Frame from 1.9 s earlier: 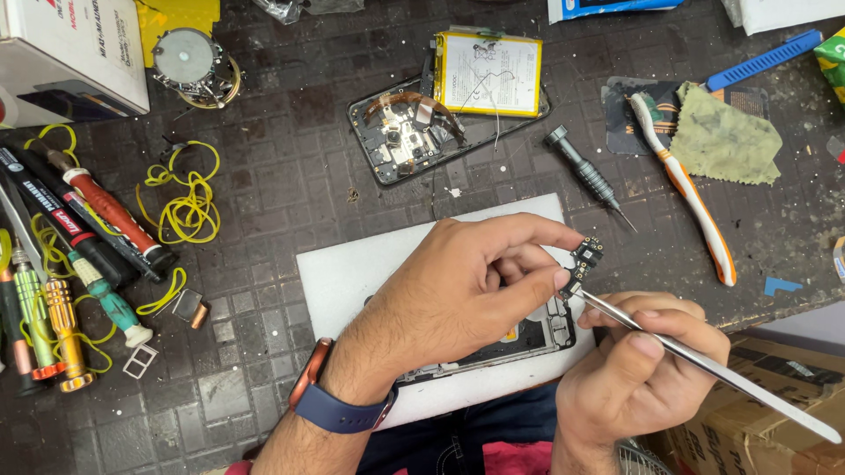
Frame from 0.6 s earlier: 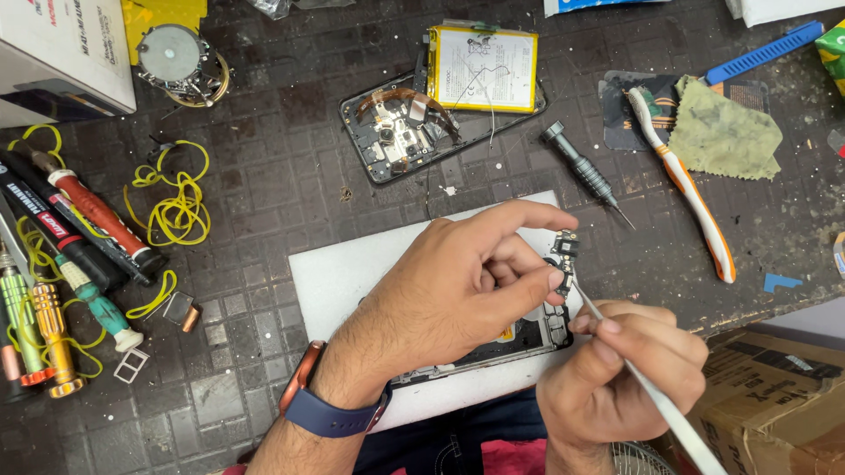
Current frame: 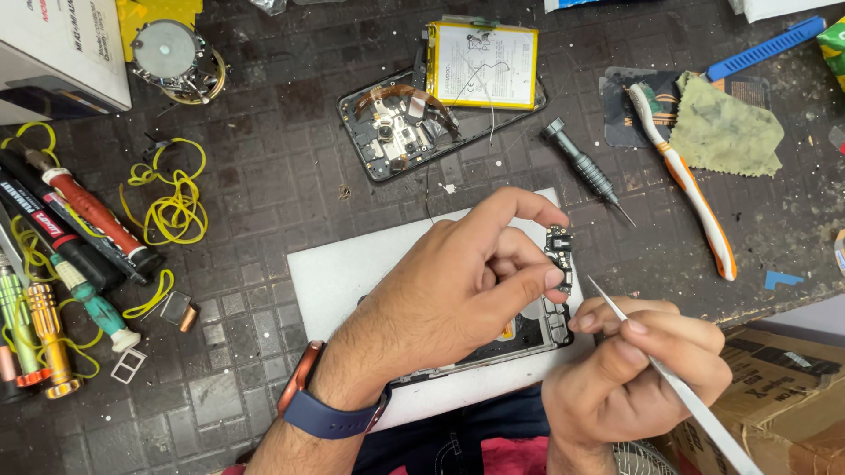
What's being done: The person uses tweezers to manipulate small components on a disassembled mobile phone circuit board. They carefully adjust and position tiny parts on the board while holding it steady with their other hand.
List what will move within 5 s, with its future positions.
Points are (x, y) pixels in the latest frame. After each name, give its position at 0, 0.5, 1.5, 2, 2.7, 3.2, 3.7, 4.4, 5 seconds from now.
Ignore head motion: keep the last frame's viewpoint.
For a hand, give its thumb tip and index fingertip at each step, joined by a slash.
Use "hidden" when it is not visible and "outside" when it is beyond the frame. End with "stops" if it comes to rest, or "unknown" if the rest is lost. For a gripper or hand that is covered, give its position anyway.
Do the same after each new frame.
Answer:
small black circuit board: (560, 257) (558, 258) (559, 262) (560, 252) (573, 272) (559, 288) (552, 294) (543, 302) (543, 295)
long metal tweezers: (680, 387) (693, 388) (641, 396) (651, 391) (727, 388) (730, 357) (733, 342) (712, 393) (695, 391)
left hand: (549, 276)/(555, 223) (550, 275)/(556, 224) (547, 274)/(556, 230) (548, 266)/(556, 227) (541, 283)/(601, 207) (551, 279)/(585, 268) (568, 298)/(580, 293) (549, 296)/(565, 277) (549, 286)/(565, 271)
right hand: (628, 339)/(641, 332) (626, 332)/(634, 324) (582, 324)/(606, 332) (621, 353)/(636, 362) (664, 359)/(679, 338) (669, 335)/(676, 316) (676, 311)/(676, 302) (634, 344)/(650, 334) (620, 344)/(642, 333)

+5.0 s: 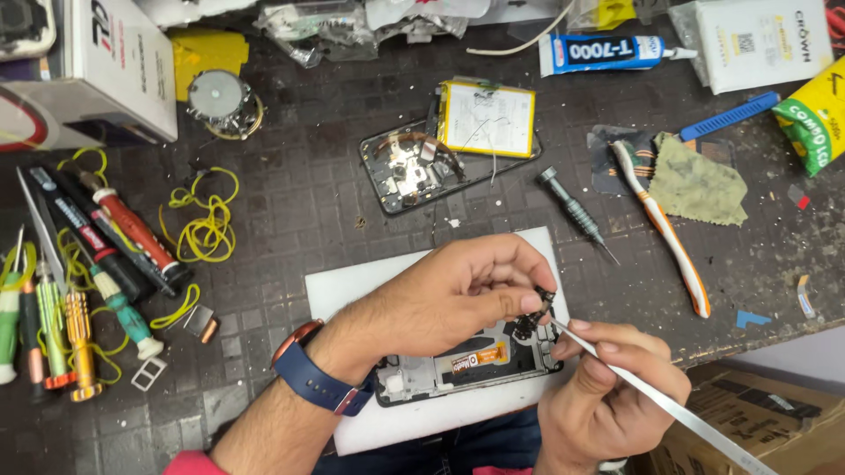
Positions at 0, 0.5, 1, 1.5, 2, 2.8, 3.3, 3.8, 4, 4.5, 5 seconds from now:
small black circuit board: (532, 314) (531, 320) (538, 322) (543, 323) (546, 330) (548, 347) (545, 318) (545, 322) (546, 324) (542, 323) (549, 343)
long metal tweezers: (663, 400) (657, 396) (668, 396) (626, 403) (603, 405) (602, 408) (649, 401) (659, 393) (660, 391) (650, 403) (623, 410)
left hand: (537, 305)/(551, 294) (539, 308)/(549, 295) (542, 313)/(551, 301) (538, 316)/(543, 307) (541, 326)/(536, 312) (537, 334)/(536, 318) (542, 307)/(564, 297) (543, 310)/(561, 299) (543, 311)/(561, 302) (543, 312)/(556, 307) (547, 333)/(552, 323)
right hand: (598, 357)/(618, 351) (596, 356)/(623, 349) (593, 353)/(618, 345) (575, 353)/(607, 350) (565, 341)/(592, 354) (583, 351)/(610, 376) (596, 361)/(611, 342) (592, 348)/(605, 333) (593, 346)/(605, 331) (570, 334)/(586, 327) (568, 340)/(588, 341)

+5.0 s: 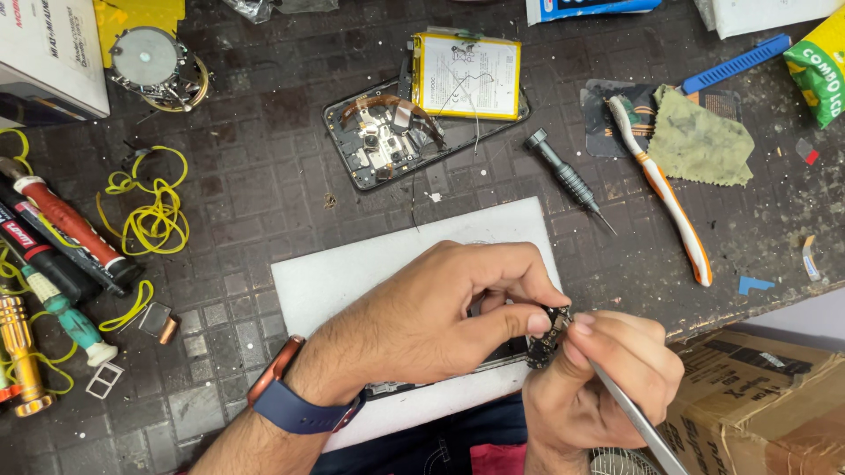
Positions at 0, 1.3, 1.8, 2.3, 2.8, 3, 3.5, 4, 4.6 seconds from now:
small black circuit board: (548, 336) (548, 326) (548, 314) (540, 308) (540, 309) (536, 309) (530, 311) (537, 324) (540, 324)
long metal tweezers: (631, 410) (646, 399) (637, 398) (662, 393) (657, 393) (670, 390) (666, 396) (632, 405) (618, 407)
left hand: (545, 327)/(550, 313) (545, 320)/(556, 308) (540, 302)/(553, 298) (535, 295)/(557, 288) (534, 294)/(554, 287) (537, 294)/(554, 287) (536, 294)/(546, 292) (540, 306)/(545, 304) (538, 307)/(550, 299)
right hand: (569, 333)/(590, 332) (630, 357)/(641, 329) (588, 335)/(622, 339) (580, 333)/(601, 320) (573, 325)/(597, 317) (570, 324)/(593, 313) (557, 311)/(582, 313) (565, 318)/(594, 322) (564, 325)/(591, 331)

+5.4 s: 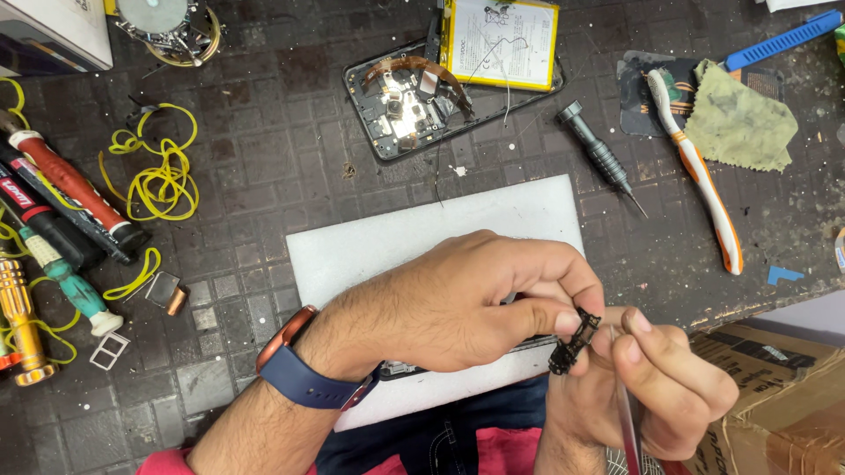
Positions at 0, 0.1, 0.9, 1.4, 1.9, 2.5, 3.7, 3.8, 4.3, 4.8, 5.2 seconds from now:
small black circuit board: (574, 342) (573, 342) (573, 294) (578, 295) (578, 298) (579, 296) (572, 305) (572, 302) (575, 302) stops
long metal tweezers: (626, 412) (630, 412) (743, 396) (740, 397) (729, 388) (725, 387) (716, 399) (723, 388) (724, 365) (731, 355) (732, 356)
left hand: (574, 326)/(590, 312) (571, 325)/(587, 311) (572, 273)/(601, 276) (572, 272)/(601, 273) (575, 280)/(597, 277) (563, 279)/(589, 276) (570, 283)/(592, 282) (575, 276)/(599, 276) (579, 285)/(588, 281) stops
right hand: (606, 327)/(640, 347) (615, 323)/(649, 347) (664, 333)/(678, 318) (668, 344)/(694, 332) (639, 331)/(668, 327) (625, 322)/(646, 319) (605, 312)/(635, 309) (607, 307)/(635, 304) (653, 342)/(639, 302) (657, 344)/(636, 311) (660, 347)/(639, 312)

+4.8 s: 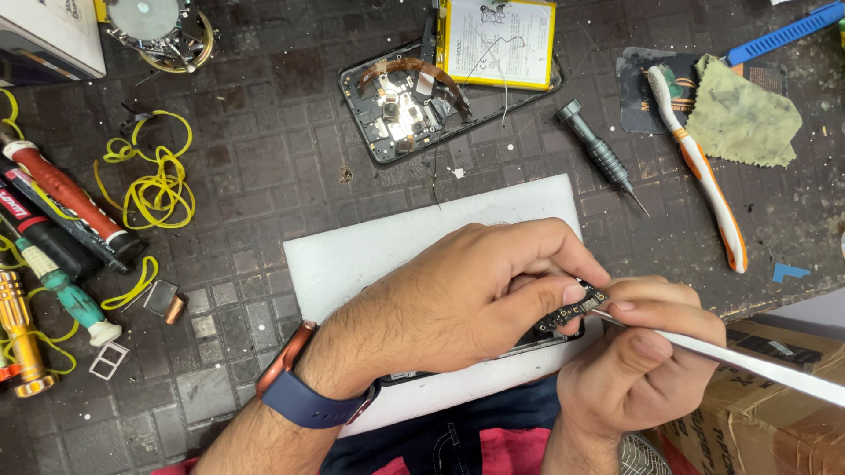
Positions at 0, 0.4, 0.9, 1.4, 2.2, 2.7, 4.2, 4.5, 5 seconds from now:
small black circuit board: (573, 309) (574, 310) (572, 300) (577, 302) (579, 314) (580, 327) (576, 295) (580, 293) (582, 274)
long metal tweezers: (729, 358) (730, 358) (693, 392) (719, 383) (656, 397) (633, 406) (708, 398) (713, 394) (714, 393)
left hand: (574, 292)/(587, 286) (574, 294)/(587, 285) (572, 277)/(585, 270) (575, 280)/(588, 274) (579, 293)/(584, 284) (577, 305)/(586, 293) (575, 275)/(609, 280) (574, 271)/(606, 275) (587, 287)/(602, 270)
right hand: (654, 346)/(633, 311) (657, 350)/(637, 313) (621, 336)/(648, 318) (629, 329)/(656, 322) (612, 328)/(642, 335) (606, 326)/(627, 349) (663, 374)/(676, 343) (661, 358)/(674, 336) (650, 346)/(663, 331)

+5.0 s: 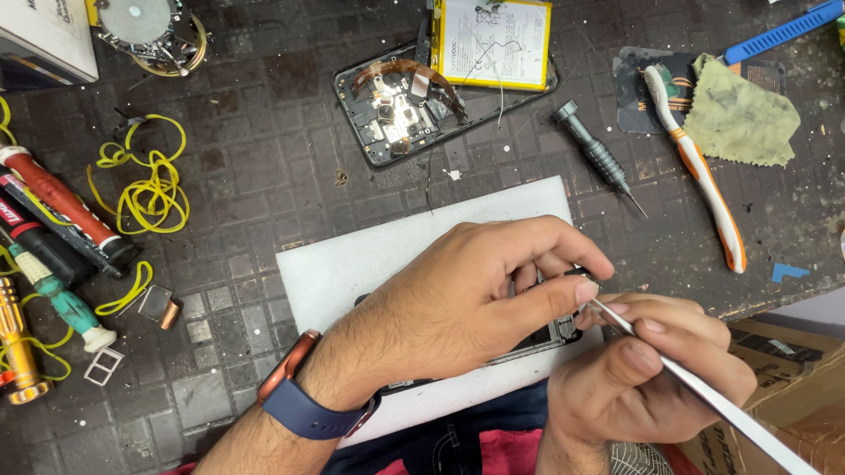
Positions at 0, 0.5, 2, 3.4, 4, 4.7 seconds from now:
small black circuit board: (578, 276) (576, 277) (599, 290) (586, 293) (556, 291) (556, 295)
long metal tweezers: (712, 396) (692, 386) (629, 404) (722, 392) (712, 389) (732, 382)
left hand: (582, 289)/(599, 271) (578, 274)/(597, 263) (574, 280)/(586, 250) (579, 274)/(602, 265) (568, 271)/(603, 274) (567, 274)/(602, 274)
right hand: (647, 349)/(661, 333) (638, 342)/(655, 323) (575, 287)/(624, 281) (666, 319)/(707, 318) (688, 362)/(681, 305) (679, 363)/(672, 326)

